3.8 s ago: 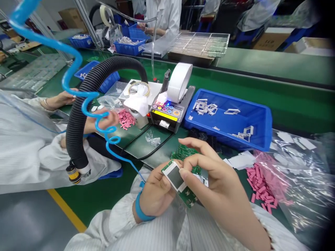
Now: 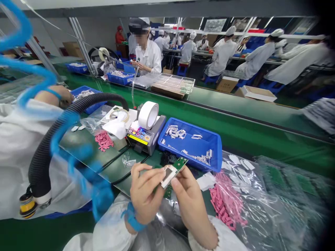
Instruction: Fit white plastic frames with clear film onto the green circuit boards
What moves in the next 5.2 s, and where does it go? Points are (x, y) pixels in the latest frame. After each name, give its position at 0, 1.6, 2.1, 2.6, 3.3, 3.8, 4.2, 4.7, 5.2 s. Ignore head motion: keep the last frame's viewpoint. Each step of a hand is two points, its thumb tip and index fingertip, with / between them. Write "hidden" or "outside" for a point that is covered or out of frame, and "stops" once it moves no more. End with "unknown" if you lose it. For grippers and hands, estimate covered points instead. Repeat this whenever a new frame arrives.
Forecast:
green circuit board with white-framed display: (173, 172) (254, 142) (254, 142) (254, 142) (254, 142) (254, 142) hidden hidden hidden
white plastic frame: hidden hidden hidden hidden (158, 192) (99, 191) (49, 207) (89, 201) (152, 195)
dark glass display panel: hidden hidden hidden hidden hidden (188, 171) (64, 194) (87, 188) (171, 185)

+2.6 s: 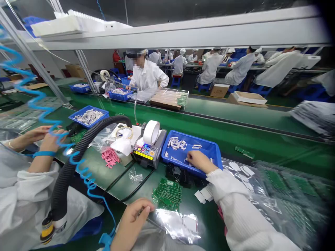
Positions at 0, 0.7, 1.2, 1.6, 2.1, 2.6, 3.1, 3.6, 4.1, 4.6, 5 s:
white plastic frame: hidden (166, 206) (110, 210) (61, 232) (100, 222) (163, 209) (166, 206) (165, 212) (163, 213) (135, 190) (144, 196)
dark glass display panel: hidden hidden (192, 183) (78, 217) (102, 208) (178, 199) (175, 193) (171, 192) (167, 191) (144, 181) (154, 185)
left hand: (150, 205)/(154, 211) (165, 195)/(172, 192) (109, 205)/(112, 197) (58, 230)/(59, 219) (98, 217)/(102, 211) (160, 198)/(171, 201) (160, 196)/(173, 202) (160, 211)/(174, 207) (160, 214)/(172, 208) (130, 181)/(141, 185) (138, 185)/(151, 191)
right hand: (186, 152)/(186, 149) (183, 190)/(185, 188) (184, 181)/(184, 183) (77, 226)/(80, 225) (105, 211)/(103, 213) (181, 197)/(167, 193) (179, 188)/(179, 188) (177, 187)/(176, 191) (174, 186)/(172, 190) (164, 210)/(164, 217) (159, 198)/(158, 182)

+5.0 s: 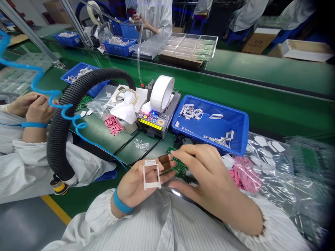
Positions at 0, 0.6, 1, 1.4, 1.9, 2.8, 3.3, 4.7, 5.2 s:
white plastic frame: (151, 174) (147, 191) (163, 213) (170, 211) (160, 196) (156, 182) (161, 171) (173, 178) (166, 185)
dark glass display panel: (165, 162) (170, 177) (173, 184) (175, 181) (168, 172) (164, 169) (161, 171) (173, 178) (166, 185)
white backlight sheet: hidden hidden hidden hidden hidden hidden hidden (193, 176) (174, 169)
left hand: (143, 162)/(160, 168) (136, 175)/(160, 190) (155, 229)/(178, 203) (168, 238)/(186, 202) (154, 192)/(170, 187) (150, 173)/(165, 176) (151, 164)/(168, 163) (169, 172)/(182, 174) (159, 179)/(174, 178)
right hand: (170, 176)/(169, 159) (176, 198)/(174, 166) (180, 170)/(181, 176) (182, 169)/(181, 177) (178, 172)/(176, 178) (164, 175)/(160, 167) (172, 177)/(174, 164) (198, 170)/(192, 173) (172, 165)/(167, 162)

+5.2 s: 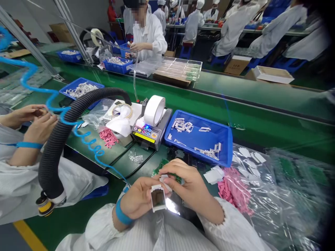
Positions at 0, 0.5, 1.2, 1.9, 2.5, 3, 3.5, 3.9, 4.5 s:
white plastic frame: (158, 198) (156, 198) (141, 183) (151, 202) (165, 178) (168, 179) (167, 181) (165, 181) (170, 188)
dark glass display panel: (158, 198) (156, 198) (141, 183) (151, 202) hidden hidden hidden hidden hidden
white backlight sheet: (165, 181) (166, 183) (150, 172) (170, 195) (167, 178) (168, 177) (167, 179) (165, 179) (170, 188)
pink rubber connector strip: hidden hidden hidden hidden hidden hidden hidden (223, 198) (188, 199)
left hand: (151, 191)/(166, 191) (149, 192)/(164, 190) (135, 178)/(147, 176) (143, 189)/(160, 198) (163, 181)/(168, 169) (163, 172)/(170, 171) (163, 173)/(170, 174) (161, 173)/(169, 175) (165, 181)/(173, 179)
right hand: (164, 177)/(159, 174) (166, 174)/(159, 175) (166, 182)/(165, 188) (178, 196)/(161, 185) (169, 184)/(165, 179) (216, 189)/(217, 192) (221, 196)/(223, 198) (222, 198)/(226, 201) (197, 193)/(191, 196)

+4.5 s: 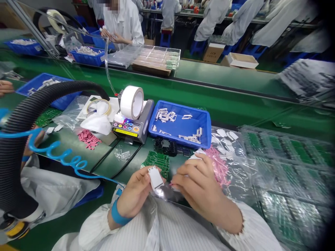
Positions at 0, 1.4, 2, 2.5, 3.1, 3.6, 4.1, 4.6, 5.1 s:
white plastic frame: (155, 178) (142, 174) (118, 177) (113, 170) (129, 168) (72, 205) (103, 183) (138, 171) (136, 167)
dark glass display panel: hidden hidden (118, 177) (113, 170) (130, 168) (72, 205) (103, 183) (138, 171) (137, 168)
pink rubber connector strip: (172, 185) (144, 175) hidden hidden hidden hidden hidden hidden hidden
left hand: (149, 172)/(158, 169) (134, 182)/(136, 169) (116, 175)/(122, 169) (112, 171)/(113, 166) (127, 172)/(131, 159) (70, 209)/(73, 195) (102, 187)/(100, 176) (135, 174)/(138, 162) (135, 168)/(136, 159)
right hand: (179, 178)/(175, 182) (144, 176)/(143, 173) (126, 151)/(131, 151) (122, 141)/(129, 146) (134, 172)/(135, 179) (151, 184)/(152, 192) (137, 191)/(138, 198) (144, 168)/(146, 174) (137, 177)/(135, 163)

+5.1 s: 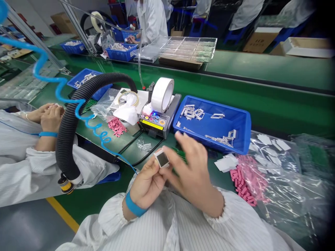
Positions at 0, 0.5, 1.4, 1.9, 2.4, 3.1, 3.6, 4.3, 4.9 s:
white plastic frame: (162, 159) (143, 156) (165, 157) (170, 182) (167, 185) hidden hidden hidden hidden
dark glass display panel: (162, 160) (144, 157) hidden hidden hidden hidden hidden hidden hidden
green circuit board: hidden hidden (168, 172) (167, 170) (167, 176) (176, 155) (251, 102) (262, 106) (275, 118)
white-framed display module: hidden (199, 189) (199, 189) (199, 189) (199, 189) (199, 189) (199, 189) (189, 178) (177, 166)
left hand: (161, 160)/(161, 151) (141, 156)/(143, 150) (160, 154)/(169, 152) (165, 159)/(175, 167) (156, 161)/(173, 173) (178, 159)/(180, 150) (184, 159)/(185, 152) (211, 195)/(225, 196) (176, 161)/(183, 161)
right hand: (162, 169)/(161, 155) (186, 157)/(184, 154) (183, 169)/(174, 168) (181, 168)/(174, 159) (180, 169)/(172, 168) (179, 167)/(181, 161) (249, 114)/(255, 111) (251, 106)/(253, 106) (211, 145)/(207, 148)

